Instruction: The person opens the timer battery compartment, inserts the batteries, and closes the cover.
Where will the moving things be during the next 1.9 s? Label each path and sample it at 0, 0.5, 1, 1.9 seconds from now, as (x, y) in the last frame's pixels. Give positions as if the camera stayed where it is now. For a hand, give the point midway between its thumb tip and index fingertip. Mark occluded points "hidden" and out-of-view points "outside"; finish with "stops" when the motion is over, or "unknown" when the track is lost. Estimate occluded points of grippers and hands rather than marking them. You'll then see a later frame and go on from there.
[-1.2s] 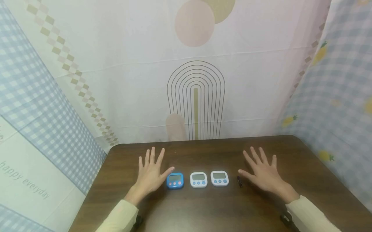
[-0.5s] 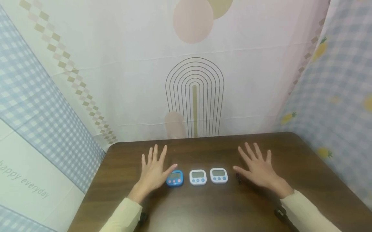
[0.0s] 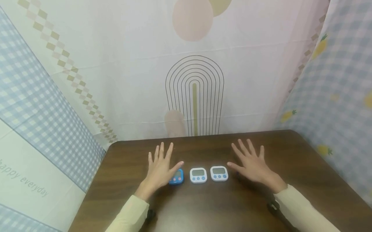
right hand: (232, 153) (227, 152) (226, 151) (222, 148)

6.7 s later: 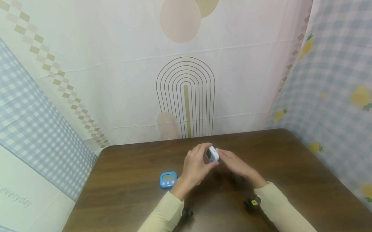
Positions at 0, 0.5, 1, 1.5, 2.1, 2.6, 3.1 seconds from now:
left hand: (216, 153) (215, 152) (214, 151) (211, 148) stops

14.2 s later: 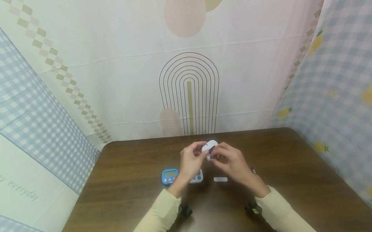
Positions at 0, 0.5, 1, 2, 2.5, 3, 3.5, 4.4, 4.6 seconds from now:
right hand: (212, 158) (212, 159) (211, 159) (215, 151) (215, 153) (216, 152) (217, 153) (219, 168) (220, 172)

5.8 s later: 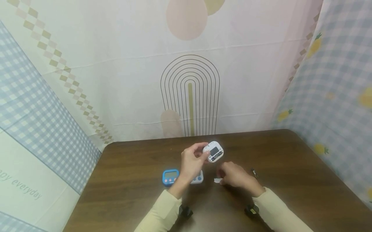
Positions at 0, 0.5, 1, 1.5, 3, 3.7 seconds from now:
white battery cover: (219, 180) (219, 181) (219, 178) (219, 173) (216, 157) (218, 158)
right hand: (221, 181) (222, 182) (221, 180) (218, 174) (218, 157) (217, 154)

